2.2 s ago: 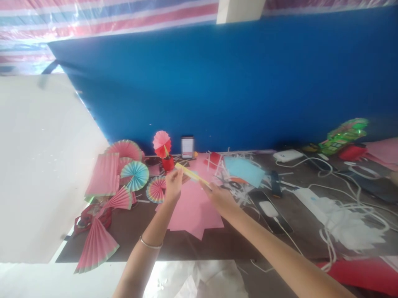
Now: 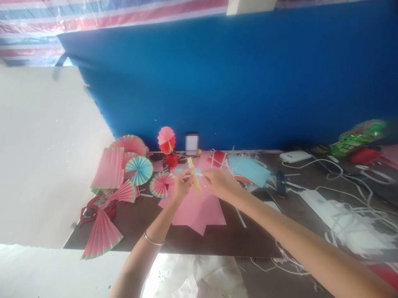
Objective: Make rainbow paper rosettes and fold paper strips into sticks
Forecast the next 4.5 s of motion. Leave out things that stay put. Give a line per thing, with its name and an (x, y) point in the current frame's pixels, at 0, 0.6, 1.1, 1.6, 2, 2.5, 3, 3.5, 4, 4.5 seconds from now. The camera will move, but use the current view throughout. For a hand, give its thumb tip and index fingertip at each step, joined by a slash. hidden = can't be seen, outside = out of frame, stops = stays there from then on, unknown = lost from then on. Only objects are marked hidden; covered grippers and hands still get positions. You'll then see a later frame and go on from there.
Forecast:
yellow paper strip: (195, 175) (192, 174) (193, 171) (192, 171) (192, 172) (193, 173) (193, 172) (192, 171) (188, 169) (188, 168)
left hand: (195, 176)/(195, 170) (194, 176)/(192, 168) (193, 174)/(192, 169) (191, 174)/(190, 169) (188, 170)/(188, 167) (188, 170)/(186, 166) (192, 172)/(184, 164) (196, 174)/(185, 162) (191, 170)/(178, 160) (194, 171)/(178, 159)
right hand: (205, 176)/(204, 182) (202, 181)/(202, 191) (206, 181)/(200, 181) (207, 186)/(199, 185) (209, 188)/(201, 183) (211, 188)/(201, 182) (209, 189)/(199, 183) (208, 188)/(198, 179) (208, 186)/(199, 181) (212, 191)/(201, 182)

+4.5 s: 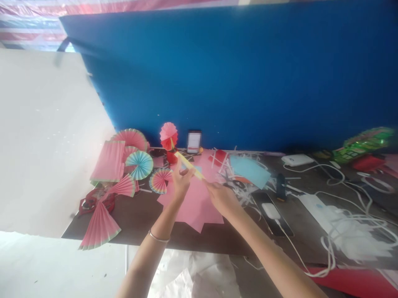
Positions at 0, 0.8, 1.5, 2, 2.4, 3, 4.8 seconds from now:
yellow paper strip: (189, 166) (191, 165) (190, 165) (189, 166) (189, 167) (189, 168) (184, 178)
left hand: (196, 169)/(180, 156) (200, 174)/(179, 154) (200, 175)/(181, 152) (195, 169)/(176, 155) (195, 169)/(177, 155) (186, 164)/(186, 160) (200, 185)/(194, 177)
right hand: (213, 190)/(201, 180) (211, 185)/(202, 178) (212, 189)/(202, 178) (215, 191)/(202, 179) (205, 181)/(203, 181) (204, 182)/(203, 184) unknown

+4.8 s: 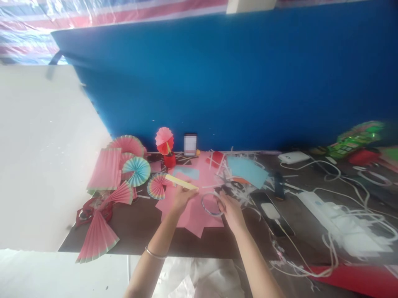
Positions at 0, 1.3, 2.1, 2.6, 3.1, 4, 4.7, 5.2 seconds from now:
yellow paper strip: (182, 183) (199, 189) (198, 193) (203, 189) (201, 180) (198, 186) (200, 184) (203, 187)
left hand: (197, 189)/(191, 180) (193, 191)/(197, 199) (195, 193)/(197, 198) (194, 194)/(196, 197) (189, 189)/(191, 195) (193, 196)/(196, 198) (189, 195)/(195, 200) (190, 197)/(195, 202)

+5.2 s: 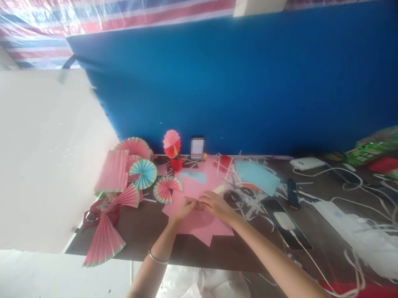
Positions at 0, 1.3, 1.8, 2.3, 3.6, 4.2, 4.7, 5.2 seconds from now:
yellow paper strip: (211, 193) (210, 195) (201, 187) (200, 188) (203, 200) (205, 202) stops
left hand: (198, 203)/(203, 208) (195, 204)/(200, 210) (185, 193)/(185, 201) (183, 195)/(182, 202) (194, 202)/(199, 201) (197, 203)/(200, 202) (197, 204)/(201, 203) (200, 207)/(203, 204)
right hand: (199, 203)/(199, 206) (200, 202)/(201, 208) (224, 179)/(221, 179) unknown

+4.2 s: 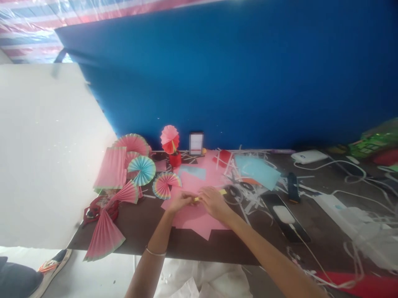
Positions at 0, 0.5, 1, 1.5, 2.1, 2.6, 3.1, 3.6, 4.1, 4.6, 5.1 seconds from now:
right hand: (201, 198)/(198, 199) (200, 199)/(201, 199) (204, 198)/(203, 198) (202, 199)/(204, 199) (202, 195)/(203, 198) (206, 193)/(205, 195) (206, 193)/(205, 197) (203, 193)/(201, 196) (204, 194)/(203, 197) (210, 191)/(211, 192) (209, 190)/(208, 192)

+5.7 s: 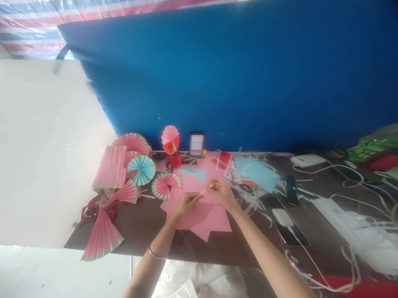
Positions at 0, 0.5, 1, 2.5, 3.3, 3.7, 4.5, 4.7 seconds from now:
yellow paper strip: (204, 190) (202, 194) (196, 200) (202, 202) (203, 189) (203, 187) (201, 192) (199, 191)
left hand: (202, 196)/(203, 204) (204, 194)/(207, 196) (202, 193)/(205, 197) (205, 200)/(209, 204) (200, 199)/(202, 201) (199, 199)/(201, 193) (190, 188)/(190, 184) (188, 187)/(188, 184)
right hand: (206, 187)/(209, 183) (205, 186)/(206, 187) (203, 183)/(203, 189) (209, 181)/(210, 189) (212, 174)/(211, 180) (215, 173)/(213, 177) (214, 191)/(215, 189) (215, 191)/(214, 189)

